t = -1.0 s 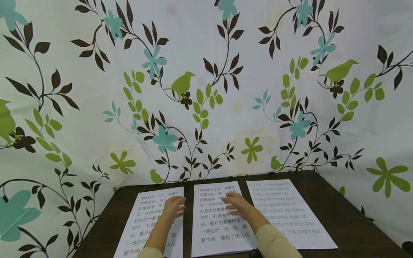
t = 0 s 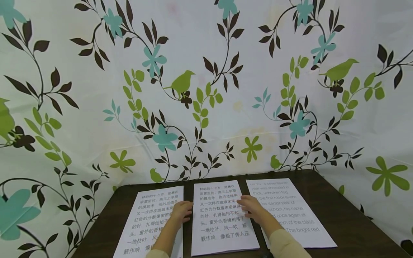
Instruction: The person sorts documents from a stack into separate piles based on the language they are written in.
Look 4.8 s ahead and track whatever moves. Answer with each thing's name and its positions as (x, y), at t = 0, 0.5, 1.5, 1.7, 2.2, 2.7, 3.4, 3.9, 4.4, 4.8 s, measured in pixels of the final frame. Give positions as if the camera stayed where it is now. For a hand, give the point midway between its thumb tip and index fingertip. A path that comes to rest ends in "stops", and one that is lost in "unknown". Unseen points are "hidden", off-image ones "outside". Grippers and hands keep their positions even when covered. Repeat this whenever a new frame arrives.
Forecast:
white sheet with Chinese text: (220, 212) (220, 212) (220, 212) (220, 211) (220, 211) (220, 213) (219, 208) (215, 205) (207, 202) (200, 203)
left hand: (188, 207) (191, 209) (191, 207) (190, 207) (192, 212) (193, 215) (191, 213) (187, 210) (178, 207) (170, 206)
right hand: (239, 203) (244, 206) (242, 204) (243, 203) (244, 208) (245, 211) (246, 210) (241, 205) (232, 202) (225, 200)

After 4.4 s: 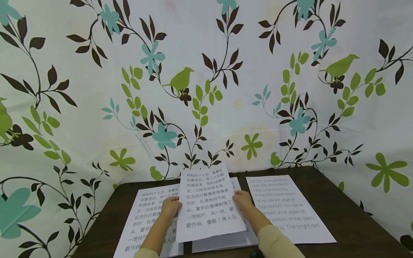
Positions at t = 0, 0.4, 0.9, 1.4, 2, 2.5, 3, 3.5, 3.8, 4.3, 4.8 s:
white sheet with Chinese text: (207, 200) (200, 201) (189, 199) (180, 199) (169, 199) (163, 202) (157, 206) (154, 210) (154, 212) (155, 217) (156, 218)
left hand: (178, 204) (170, 203) (159, 202) (148, 203) (136, 205) (129, 207) (123, 211) (120, 212) (119, 214) (121, 217) (122, 221)
right hand: (232, 200) (225, 197) (214, 197) (204, 197) (194, 197) (189, 200) (182, 206) (178, 209) (177, 211) (177, 217) (176, 223)

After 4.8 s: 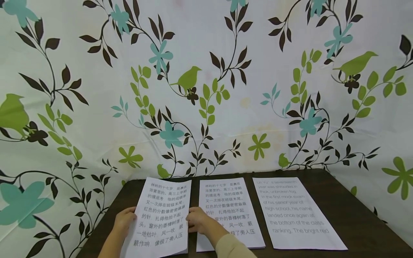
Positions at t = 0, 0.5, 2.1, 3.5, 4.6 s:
left hand: (129, 216) (129, 216) (140, 206) (180, 199) (195, 208)
right hand: (181, 221) (182, 223) (194, 213) (230, 198) (253, 206)

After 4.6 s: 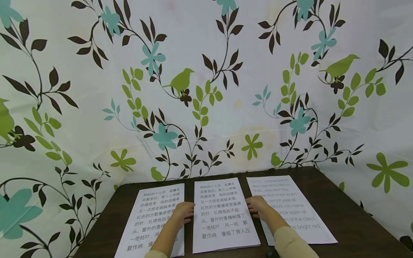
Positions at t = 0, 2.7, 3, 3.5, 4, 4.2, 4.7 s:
white sheet with Chinese text: (221, 211) (221, 207) (218, 205) (210, 201) (202, 200) (198, 200) (189, 197)
left hand: (191, 209) (193, 215) (189, 214) (181, 209) (171, 208) (166, 207) (156, 207)
right hand: (248, 205) (248, 211) (244, 208) (237, 203) (228, 202) (224, 201) (215, 198)

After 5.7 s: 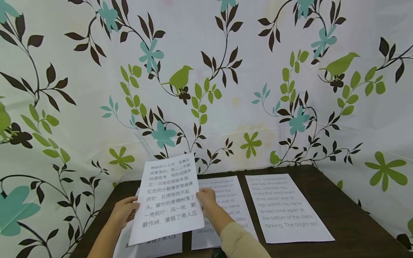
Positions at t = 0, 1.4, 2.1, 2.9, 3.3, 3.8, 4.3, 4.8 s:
white sheet with Chinese text: (169, 194) (149, 206) (150, 213) (153, 217) (155, 217) stops
left hand: (134, 204) (113, 213) (117, 219) (122, 221) (121, 219) unknown
right hand: (193, 196) (172, 205) (171, 214) (173, 219) (174, 220) (173, 221) (179, 216) (188, 210)

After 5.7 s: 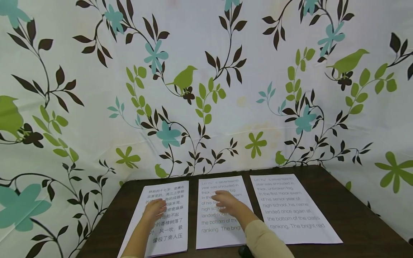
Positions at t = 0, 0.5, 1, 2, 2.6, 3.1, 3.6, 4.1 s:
left hand: (159, 204) (174, 202) (184, 203) (192, 206) (194, 206) (195, 204) (195, 209) (198, 215)
right hand: (212, 199) (227, 195) (235, 195) (250, 201) (250, 201) (249, 200) (251, 201) (250, 212)

